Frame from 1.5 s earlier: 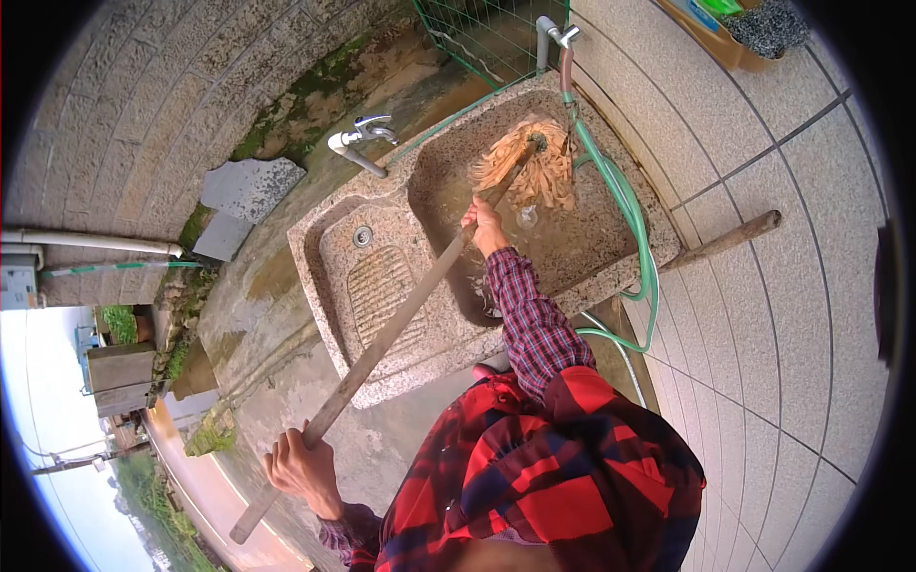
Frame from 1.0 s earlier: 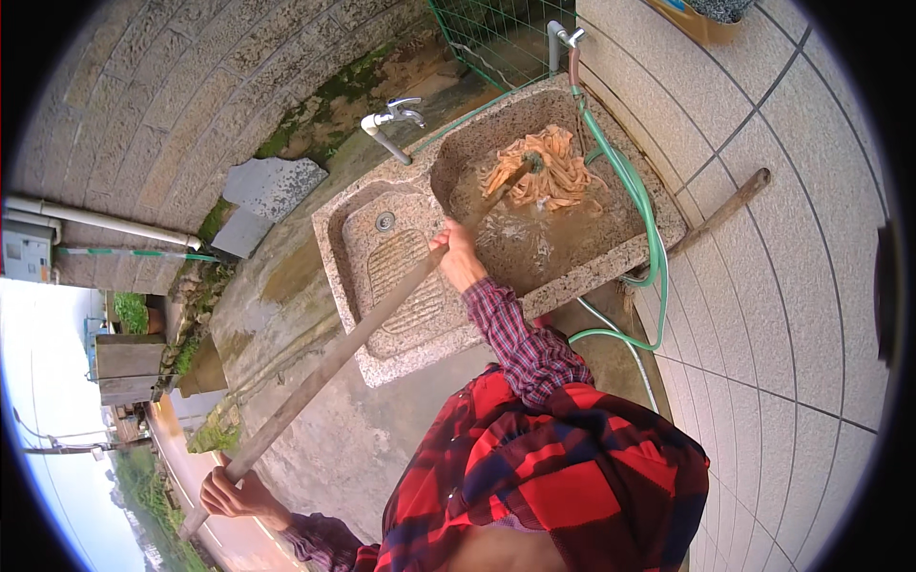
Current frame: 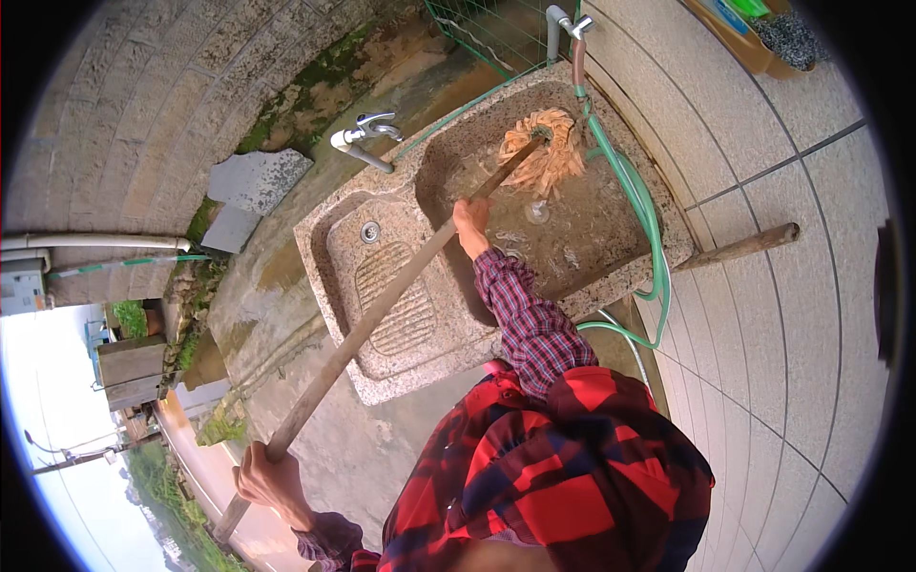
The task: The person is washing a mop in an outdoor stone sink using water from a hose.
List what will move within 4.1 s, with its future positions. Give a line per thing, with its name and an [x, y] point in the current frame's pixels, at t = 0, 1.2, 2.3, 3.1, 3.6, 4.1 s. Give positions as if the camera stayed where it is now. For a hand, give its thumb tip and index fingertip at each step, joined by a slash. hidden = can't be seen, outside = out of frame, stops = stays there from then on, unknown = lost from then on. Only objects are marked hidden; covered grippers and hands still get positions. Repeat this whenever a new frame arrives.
wooden-handled mop with orange strips: [434, 246] [424, 260] [416, 244] [448, 252] [418, 295] [437, 269]
left hand: [266, 453]/[270, 461] [284, 472]/[279, 484] [284, 485]/[288, 500] [301, 456]/[304, 466] [270, 496]/[274, 510] [287, 485]/[289, 494]
right hand: [459, 197]/[477, 200] [445, 217]/[456, 214] [398, 260]/[417, 252] [480, 192]/[505, 192] [438, 220]/[443, 230] [453, 205]/[452, 219]

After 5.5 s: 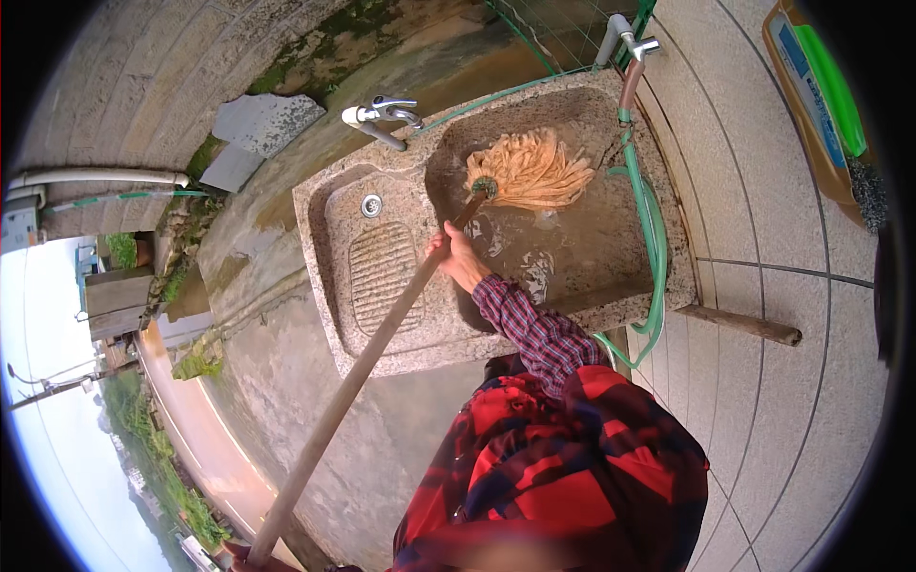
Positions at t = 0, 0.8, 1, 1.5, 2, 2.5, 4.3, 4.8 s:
wooden-handled mop with orange strips: [425, 272] [479, 253] [489, 258] [509, 276] [443, 349] [425, 341] [464, 314] [482, 304]
left hand: [229, 549]/[250, 571] [293, 469]/[292, 482] [311, 452]/[308, 472] [407, 462]/[402, 460] [415, 508]/[407, 505] [383, 469]/[376, 470] [395, 417]/[385, 410] [366, 491]/[362, 480]
right hand: [444, 217]/[441, 232] [503, 197]/[505, 209] [519, 200]/[519, 206] [539, 194]/[537, 206] [468, 248]/[468, 244] [458, 195]/[461, 202] [535, 194]/[526, 212] [528, 202]/[528, 210]

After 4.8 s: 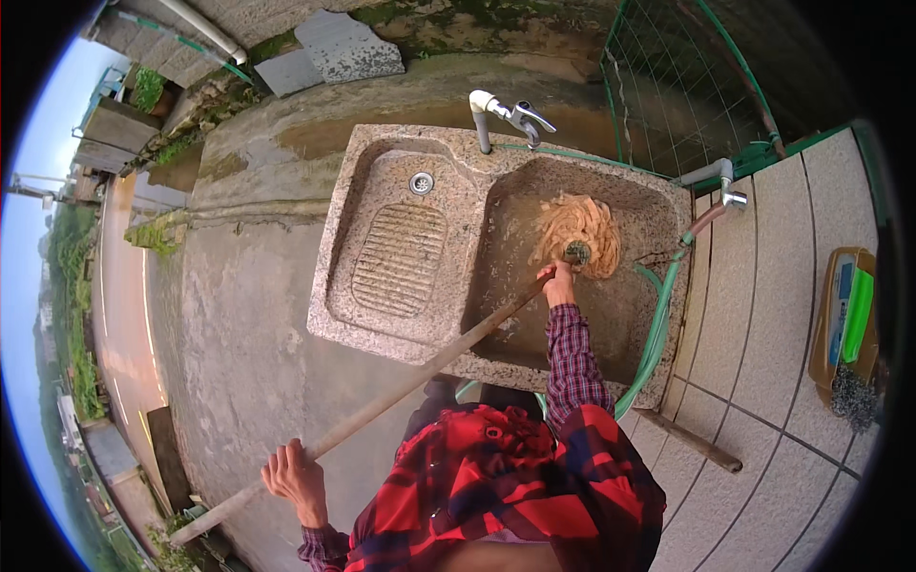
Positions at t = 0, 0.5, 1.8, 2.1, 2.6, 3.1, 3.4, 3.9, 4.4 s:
wooden-handled mop with orange strips: [487, 327] [475, 301] [513, 312] [498, 314] [520, 297] [473, 323] [509, 358] [545, 374] [535, 352]
left hand: [298, 455]/[300, 443] [322, 484]/[311, 488] [495, 280]/[530, 321] [489, 263]/[531, 289] [526, 246]/[559, 261] [520, 289]/[557, 285] [517, 315]/[540, 323] [565, 346]/[572, 356] [551, 317]/[573, 321]
right hand: [557, 257]/[554, 264] [512, 247]/[513, 253] [496, 315]/[498, 333] [481, 332]/[482, 350] [516, 334]/[474, 335] [582, 271]/[568, 234] [569, 237]/[561, 234] [534, 287]/[530, 274] [571, 253]/[577, 237]

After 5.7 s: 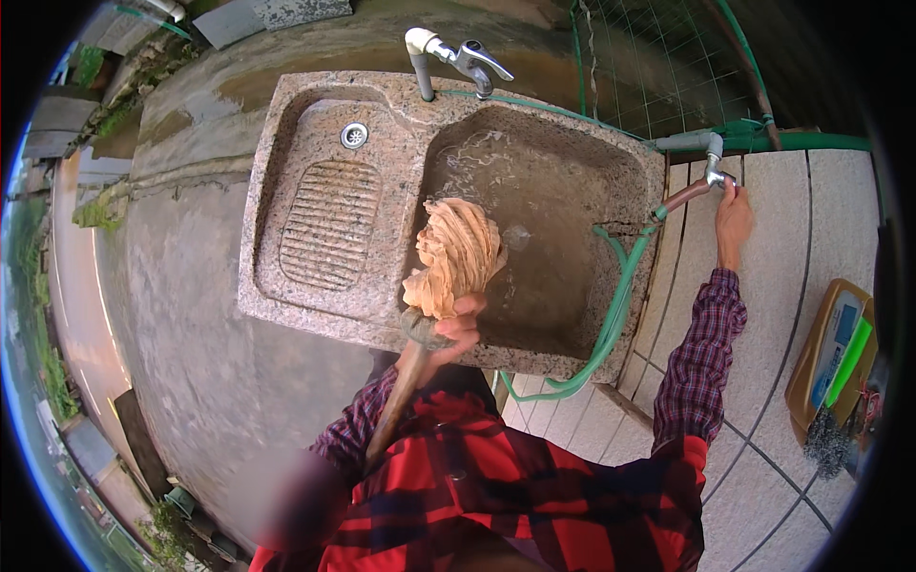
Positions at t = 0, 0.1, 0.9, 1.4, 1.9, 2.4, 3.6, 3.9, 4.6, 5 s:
wooden-handled mop with orange strips: [424, 329] [426, 329] [469, 319] [429, 336] [525, 331] [528, 334] [437, 354] [429, 346] [516, 336] [511, 335]
left hand: [437, 288]/[458, 284] [441, 288]/[463, 283] [463, 281]/[476, 270] [424, 288]/[455, 278] [536, 296]/[535, 300] [532, 289]/[550, 297] [434, 298]/[480, 271] [420, 283]/[465, 274] [539, 307]/[527, 293] [527, 304]/[520, 304]
right hand: [728, 181]/[733, 193] [732, 178]/[735, 200] [452, 311]/[454, 291] [545, 187]/[538, 174] [478, 227]/[479, 221] [494, 241]/[491, 217] [505, 248]/[467, 207] [539, 198]/[520, 166] [503, 241]/[505, 229] [501, 243]/[508, 233]

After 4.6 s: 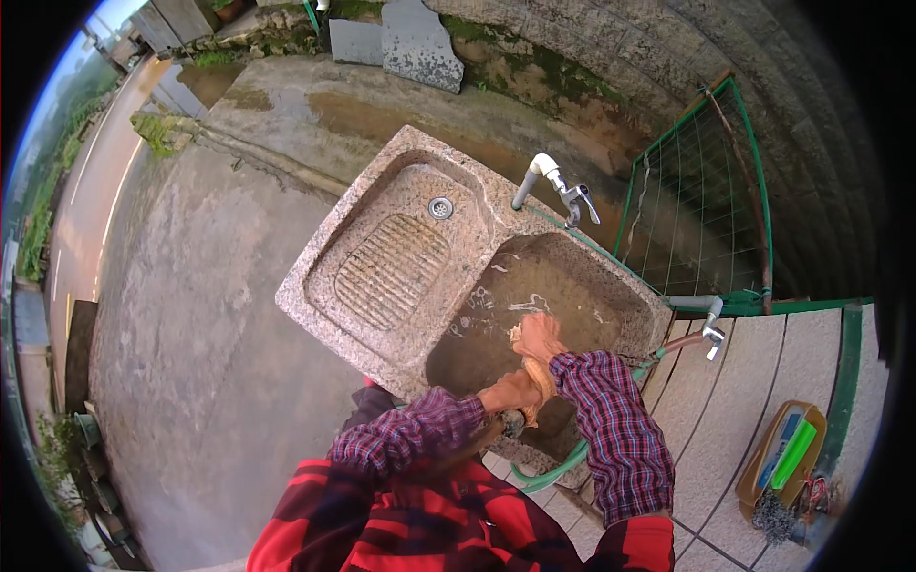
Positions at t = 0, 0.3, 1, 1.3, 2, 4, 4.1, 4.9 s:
wooden-handled mop with orange strips: [511, 420] [504, 420] [510, 419] [497, 422] [352, 442] [716, 320] [713, 387] [598, 405]
left hand: [541, 400]/[531, 388] [529, 397]/[521, 396] [533, 375]/[531, 378] [535, 359]/[549, 354] [390, 399]/[397, 298] [325, 425]/[318, 447] [353, 402]/[368, 405] [367, 398]/[374, 386]
right hand: [525, 341]/[529, 332] [520, 343]/[527, 337] [539, 322]/[543, 318] [589, 354]/[595, 343] [425, 359]/[407, 387] [691, 306]/[687, 298] [711, 359]/[702, 340] [567, 430]/[569, 414]

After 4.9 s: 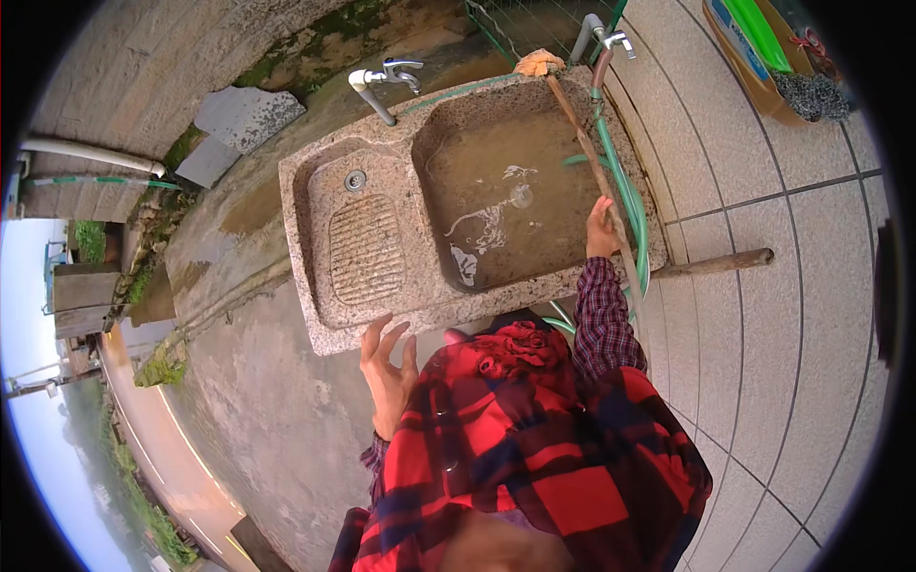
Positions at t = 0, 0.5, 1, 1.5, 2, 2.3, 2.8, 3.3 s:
wooden-handled mop with orange strips: [601, 179] [580, 134] stops
small round drain plug: [521, 196] [521, 196] [521, 196] [524, 201] [583, 257] hidden hidden hidden
left hand: [411, 340]/[407, 326] [423, 266]/[441, 269] [474, 271]/[469, 275] [479, 265]/[482, 266] [478, 266]/[474, 267] [479, 246]/[483, 258] [523, 235]/[519, 230] [482, 242]/[484, 247]
right hand: [617, 229]/[608, 216] [559, 208]/[545, 208] [493, 253]/[488, 261] [534, 200]/[533, 201] [554, 236]/[557, 233] [533, 229]/[532, 235] [489, 217]/[481, 218] [501, 235]/[497, 241]

